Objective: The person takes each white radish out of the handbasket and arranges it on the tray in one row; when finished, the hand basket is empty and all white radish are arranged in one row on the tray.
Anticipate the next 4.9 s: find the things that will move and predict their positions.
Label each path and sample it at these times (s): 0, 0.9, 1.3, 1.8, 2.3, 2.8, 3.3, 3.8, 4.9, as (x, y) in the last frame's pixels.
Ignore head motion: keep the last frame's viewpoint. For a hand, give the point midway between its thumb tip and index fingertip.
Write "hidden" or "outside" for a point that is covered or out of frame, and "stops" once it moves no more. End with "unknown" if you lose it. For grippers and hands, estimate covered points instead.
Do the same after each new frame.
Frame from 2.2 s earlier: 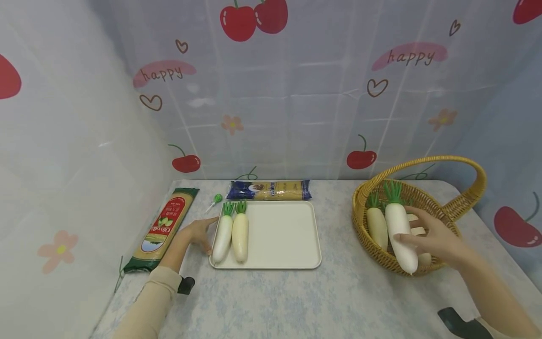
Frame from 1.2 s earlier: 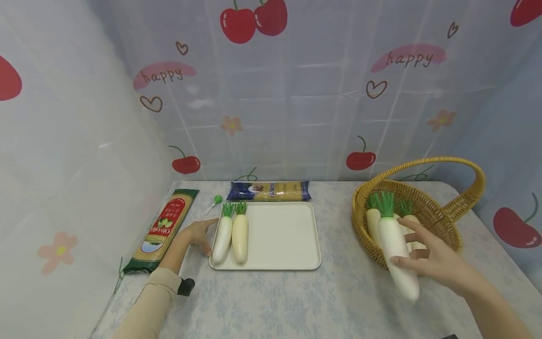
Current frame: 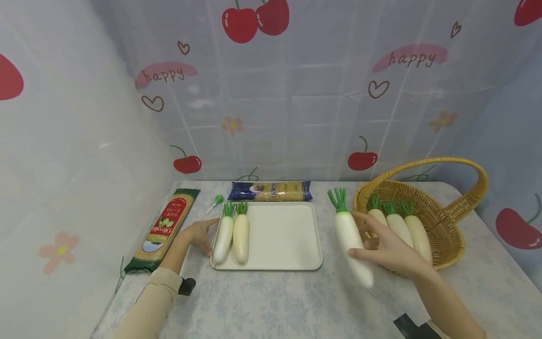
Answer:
white radish with green top: (352, 244) (325, 235) (310, 233) (291, 232) (280, 235) (271, 237) (265, 236) (261, 236) (257, 238)
right hand: (352, 230) (326, 224) (312, 222) (292, 223) (282, 227) (273, 229) (268, 227) (264, 226) (261, 233)

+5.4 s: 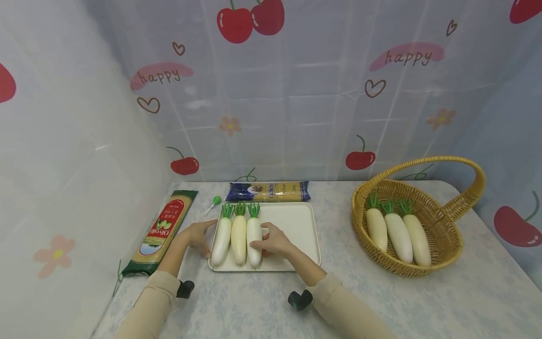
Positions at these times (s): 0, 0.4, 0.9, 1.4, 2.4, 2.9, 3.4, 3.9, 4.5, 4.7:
right hand: (259, 235) (263, 232) (278, 229) (303, 229) (386, 216) (414, 214) (421, 217) (422, 217) (419, 222) (420, 224)

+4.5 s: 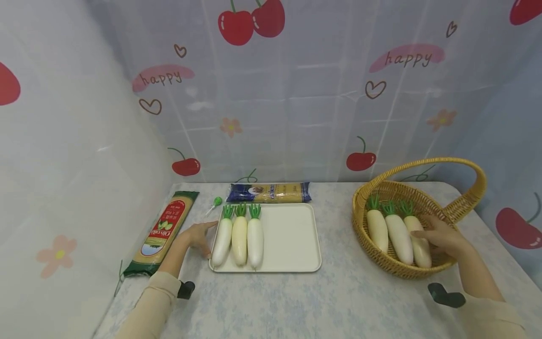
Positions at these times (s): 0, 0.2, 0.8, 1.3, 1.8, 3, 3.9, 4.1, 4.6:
cream-white radish with green top: (418, 238) (418, 238) (416, 238) (416, 235) (416, 226) (398, 253) (364, 265) (357, 263) (338, 253)
right hand: (420, 223) (421, 225) (417, 227) (420, 223) (421, 215) (403, 239) (368, 249) (361, 247) (342, 240)

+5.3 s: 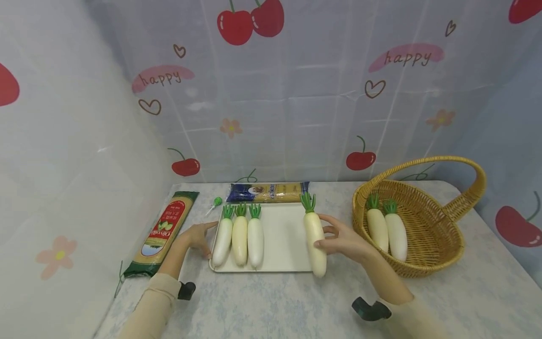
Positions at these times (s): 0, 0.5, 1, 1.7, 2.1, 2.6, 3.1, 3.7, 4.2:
cream-white radish with green top: (315, 241) (300, 237) (285, 236) (275, 236) (273, 235) stops
right hand: (318, 229) (303, 227) (288, 226) (278, 225) (277, 224) (273, 224) (272, 224) (275, 228) (290, 230)

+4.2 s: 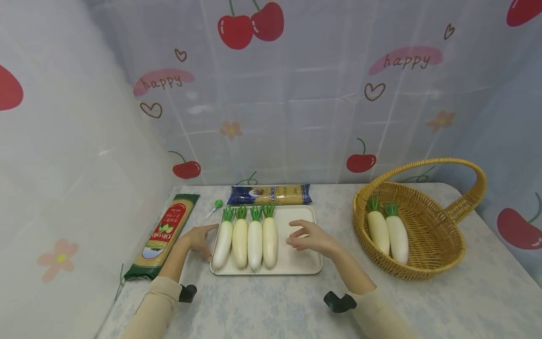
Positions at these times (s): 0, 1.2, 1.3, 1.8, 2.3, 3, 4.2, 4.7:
right hand: (291, 232) (389, 208) (393, 207) (402, 207) (399, 213) (397, 215) (397, 228) (396, 231)

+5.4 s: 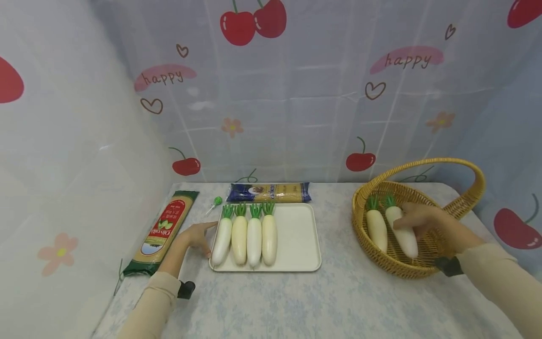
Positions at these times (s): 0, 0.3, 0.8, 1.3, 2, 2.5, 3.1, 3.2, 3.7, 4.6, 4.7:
white radish with green top: (401, 230) (402, 223) (404, 226) (407, 237) (394, 257) (371, 263) (341, 259) (337, 257) (319, 246) (301, 233) (298, 233)
right hand: (399, 218) (401, 209) (405, 213) (409, 223) (396, 241) (372, 245) (342, 244) (337, 242) (321, 232) (303, 222) (301, 222)

